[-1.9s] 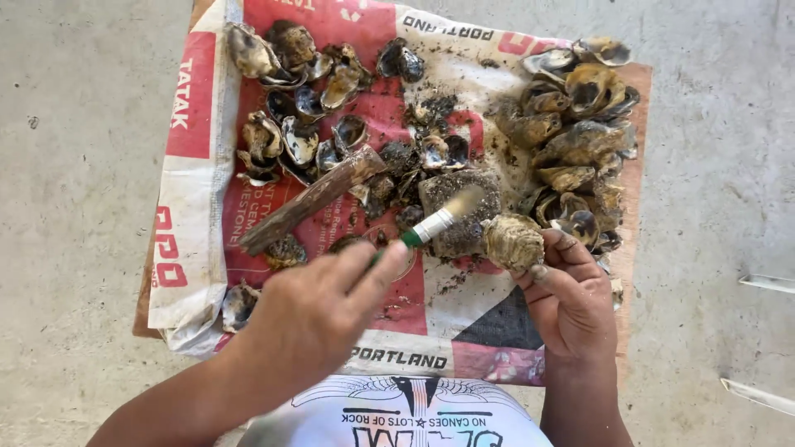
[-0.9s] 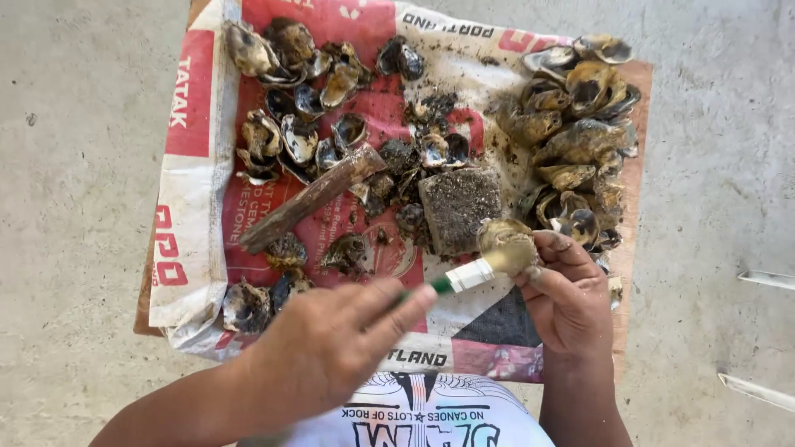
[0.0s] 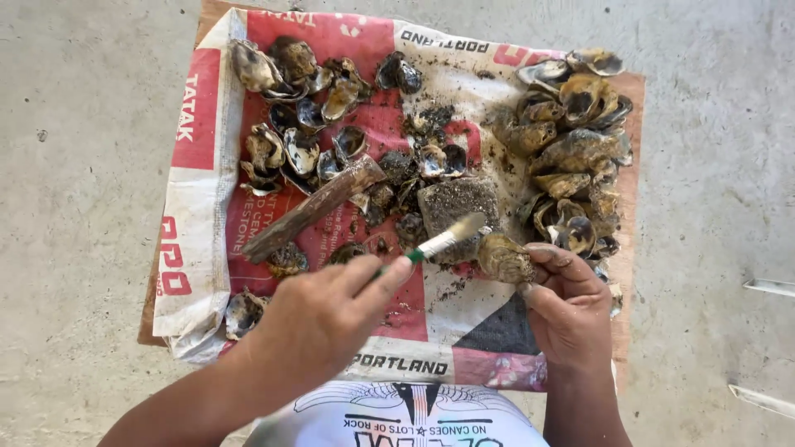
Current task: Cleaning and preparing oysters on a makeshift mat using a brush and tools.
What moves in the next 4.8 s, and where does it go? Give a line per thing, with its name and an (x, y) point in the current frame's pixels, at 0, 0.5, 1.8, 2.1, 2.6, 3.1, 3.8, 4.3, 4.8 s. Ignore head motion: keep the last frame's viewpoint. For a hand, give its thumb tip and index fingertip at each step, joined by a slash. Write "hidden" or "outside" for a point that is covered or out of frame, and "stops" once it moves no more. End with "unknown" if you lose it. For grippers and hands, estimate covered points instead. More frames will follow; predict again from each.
green-handled paintbrush: (410, 260) (405, 248) (423, 268) (422, 271) (430, 270) (413, 267) (436, 309) (429, 259) (445, 299)
left hand: (380, 300)/(400, 261) (373, 289)/(395, 252) (410, 300)/(397, 271) (418, 309)/(402, 276) (423, 306)/(414, 275) (393, 299)/(385, 270) (424, 352)/(413, 321) (428, 292)/(412, 264) (437, 335)/(428, 299)
right hand: (531, 285)/(536, 247) (531, 289)/(539, 248) (527, 270)/(522, 243) (528, 263)/(522, 237) (520, 277)/(519, 244) (520, 285)/(524, 248) (516, 280)/(519, 245) (507, 289)/(513, 254) (520, 281)/(521, 246)

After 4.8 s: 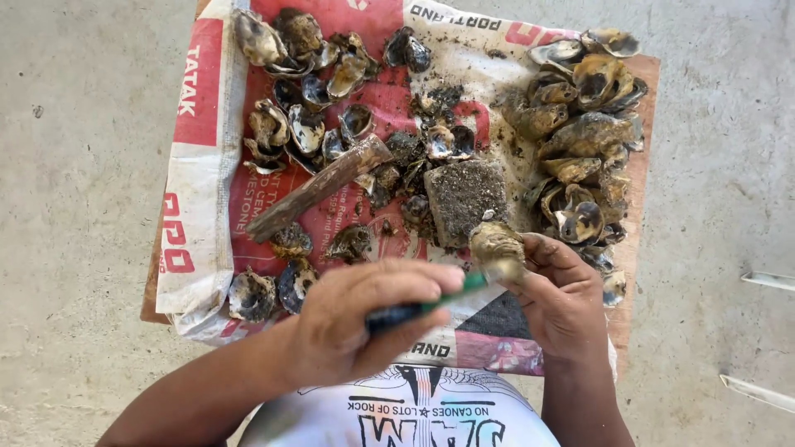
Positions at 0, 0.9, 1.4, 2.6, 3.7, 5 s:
green-handled paintbrush: (452, 291) (437, 274) (418, 279) (240, 212) (327, 268) (327, 268)
round tan oyster shell: (496, 246) (497, 256) (496, 269) (585, 287) stops
wooden stick: (318, 189) (318, 189) (318, 189) (318, 189) (325, 178) (431, 238)
oyster shell with white interior: (306, 130) (306, 130) (306, 130) (306, 130) (321, 99) (476, 231)
left hand: (445, 327)/(436, 291) (425, 297)/(415, 264) (405, 309)/(388, 277) (214, 238)/(178, 223) (316, 227)/(302, 175) (416, 274)/(406, 238)
right hand: (524, 275)/(526, 240) (529, 285)/(526, 250) (513, 292)/(515, 252) (612, 262)/(633, 245) (375, 87)/(379, 84) (484, 242)/(504, 196)

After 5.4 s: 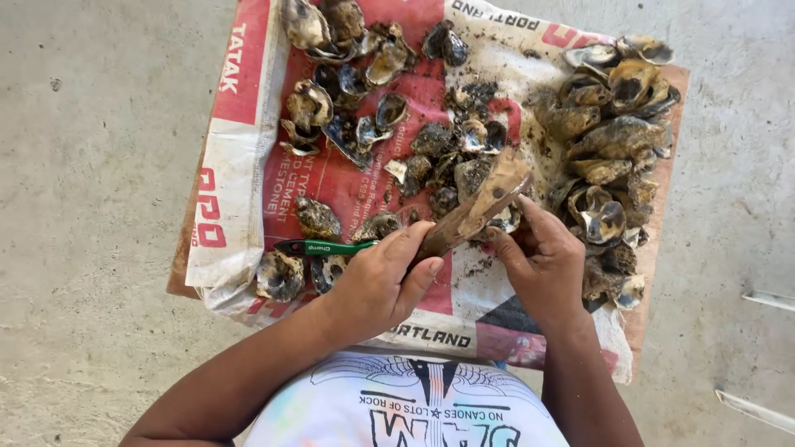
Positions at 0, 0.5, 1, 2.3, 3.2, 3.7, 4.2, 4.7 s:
wooden stick: (456, 226) (454, 224) (457, 223) (456, 229) (451, 230) (447, 224) (457, 231) (350, 164)
left hand: (436, 264)/(431, 223) (438, 259)/(428, 221) (436, 267)/(431, 226) (436, 274)/(434, 229) (435, 264)/(425, 224) (432, 262)/(425, 222) (441, 273)/(435, 226) (348, 213)/(328, 163)

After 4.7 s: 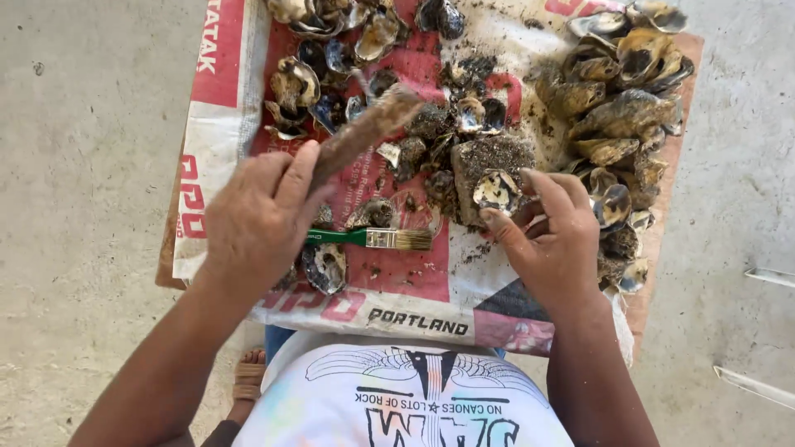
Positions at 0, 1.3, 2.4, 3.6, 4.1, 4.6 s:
green-handled paintbrush: (352, 237) (392, 226) (421, 230) (428, 218) (456, 262) (421, 216)
wooden stick: (338, 149) (329, 183) stops
oyster shell with white interior: (494, 192) (523, 198) (498, 212) (495, 208) (506, 209) (498, 213)
left hand: (338, 202)/(315, 148) (369, 266)/(373, 225) (396, 266)/(422, 230) (398, 255)/(422, 220) (419, 284)/(446, 246) (393, 247)/(414, 212)
right hand: (489, 215)/(522, 173) (545, 211)/(538, 167) (512, 235)/(531, 199) (515, 232)/(532, 204) (520, 243)/(533, 201) (516, 233)/(527, 201)

